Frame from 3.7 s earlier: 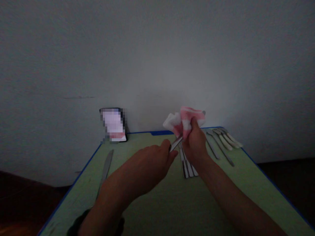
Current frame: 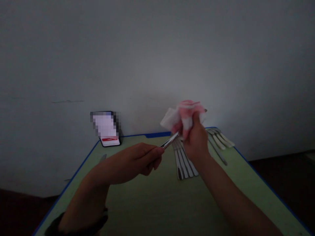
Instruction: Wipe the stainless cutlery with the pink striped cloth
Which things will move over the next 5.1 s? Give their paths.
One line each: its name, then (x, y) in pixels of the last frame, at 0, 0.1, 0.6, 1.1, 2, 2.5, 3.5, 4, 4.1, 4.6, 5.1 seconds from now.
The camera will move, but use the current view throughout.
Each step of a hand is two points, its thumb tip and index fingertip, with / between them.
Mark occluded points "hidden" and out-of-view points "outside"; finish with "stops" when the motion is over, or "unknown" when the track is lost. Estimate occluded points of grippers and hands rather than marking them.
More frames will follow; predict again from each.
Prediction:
stainless table knife: (181, 132) (184, 133) (185, 133) (182, 124) (134, 148) (145, 146) (146, 149) (146, 146) (145, 146) (149, 146) (150, 146)
pink and white striped cloth: (205, 110) (205, 110) (205, 110) (173, 122) (155, 168) (170, 167) (164, 167) (167, 163) (165, 159) (166, 172) (166, 165)
left hand: (165, 150)/(155, 169) (165, 152)/(155, 173) (164, 154)/(153, 172) (169, 147)/(165, 162) (95, 120)/(86, 137) (106, 122)/(101, 139) (105, 124)/(102, 141) (101, 121)/(97, 140) (101, 122)/(98, 141) (99, 120)/(95, 140) (103, 123)/(100, 141)

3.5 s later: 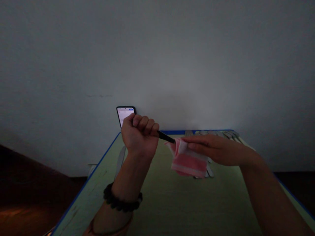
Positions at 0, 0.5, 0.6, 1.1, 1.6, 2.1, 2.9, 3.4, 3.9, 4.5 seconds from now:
stainless table knife: (172, 140) (173, 137) (172, 137) (175, 138) (176, 138) (181, 141) (198, 149) (191, 136) (202, 139) (214, 145)
pink and white striped cloth: (188, 159) (191, 156) (190, 152) (190, 164) (190, 158) (192, 168) (201, 167) (212, 159) (205, 160) (200, 161)
left hand: (137, 114)/(135, 128) (135, 111)/(133, 127) (135, 111)/(133, 127) (135, 109)/(132, 126) (136, 112)/(134, 128) (143, 112)/(142, 130) (179, 144)/(179, 147) (157, 130)/(157, 130) (169, 129)/(169, 128) (186, 137)/(184, 138)
right hand: (190, 146)/(177, 143) (186, 140)/(183, 143) (186, 136)/(186, 140) (180, 148)/(186, 155) (184, 141)/(181, 150) (181, 148)/(190, 156) (188, 150)/(195, 157) (201, 144)/(200, 149) (197, 141)/(195, 150) (191, 144)/(196, 150)

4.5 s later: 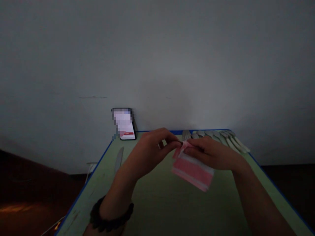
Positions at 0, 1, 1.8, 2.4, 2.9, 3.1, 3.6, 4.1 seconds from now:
stainless table knife: (207, 153) (207, 157) (207, 159) (207, 160) stops
pink and white striped cloth: (192, 168) (195, 173) (198, 175) (198, 176) (199, 177) stops
left hand: (179, 145)/(178, 145) (179, 151)/(176, 152) (173, 154)/(174, 154) (170, 155)/(174, 156) (171, 156)/(174, 158) (171, 157)/(174, 159) stops
right hand: (185, 152)/(190, 157) (181, 156)/(188, 161) (182, 160)/(190, 165) (182, 162)/(190, 166) (182, 162)/(190, 166) (182, 163)/(190, 167) stops

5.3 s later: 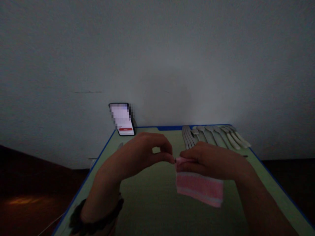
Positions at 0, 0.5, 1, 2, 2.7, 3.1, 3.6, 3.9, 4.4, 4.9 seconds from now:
stainless table knife: (210, 159) (209, 158) (210, 158) (210, 158) (210, 158) (201, 155) (202, 156) (185, 150) (182, 156) (185, 149)
pink and white striped cloth: (199, 184) (198, 183) (198, 182) (195, 180) (196, 178) (198, 176) (196, 179) (205, 171) (221, 171) (212, 166)
left hand: (173, 160)/(170, 158) (169, 161)/(171, 160) (170, 161)/(172, 160) (169, 158)/(170, 159) (173, 156)/(172, 156) (167, 152)/(165, 153) (174, 156)/(172, 162) (155, 149)/(156, 155) (158, 162)/(149, 175) (176, 157)/(165, 158)
right hand: (178, 168)/(186, 172) (178, 167)/(187, 171) (178, 165)/(187, 169) (177, 164)/(184, 167) (178, 162)/(185, 166) (181, 161)/(188, 165) (178, 162)/(188, 169) (188, 155)/(199, 162) (199, 155)/(214, 162) (193, 149)/(205, 155)

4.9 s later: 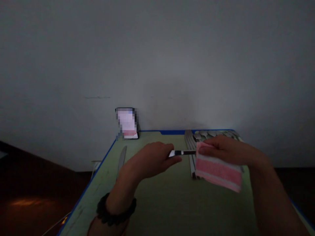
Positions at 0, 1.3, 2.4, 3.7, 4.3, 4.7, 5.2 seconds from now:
stainless table knife: (191, 152) (182, 154) (199, 150) (209, 152) (212, 153) (216, 156) (215, 156)
pink and white striped cloth: (218, 169) (217, 173) (222, 172) (212, 173) (212, 173) (212, 176) (209, 175)
left hand: (181, 160)/(170, 161) (166, 157)/(156, 161) (167, 143)/(165, 141) (184, 151)/(180, 149) (180, 149)/(182, 148) (188, 154)/(188, 156) (187, 154)/(186, 157)
right hand: (199, 152)/(211, 159) (199, 156)/(208, 162) (205, 154)/(212, 161) (199, 154)/(200, 161) (200, 155)/(199, 162) (196, 157)/(203, 164) (195, 158)/(200, 164)

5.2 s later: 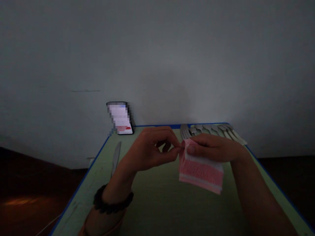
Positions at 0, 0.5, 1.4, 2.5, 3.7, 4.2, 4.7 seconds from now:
stainless table knife: (207, 150) (208, 149) (192, 143) (201, 148) (174, 153) (180, 153) (187, 152)
pink and white striped cloth: (201, 168) (201, 168) (208, 162) (199, 165) (209, 166) (205, 168) (200, 167)
left hand: (179, 149)/(178, 151) (180, 148)/(181, 149) (158, 140)/(157, 140) (171, 145)/(169, 146) (159, 155)/(153, 162) (166, 156)/(157, 165) (176, 155)/(168, 161)
right hand: (187, 152)/(193, 158) (187, 151)/(192, 157) (195, 146)/(201, 154) (187, 148)/(192, 156) (194, 155)/(200, 158) (188, 156)/(198, 157) (183, 155)/(192, 158)

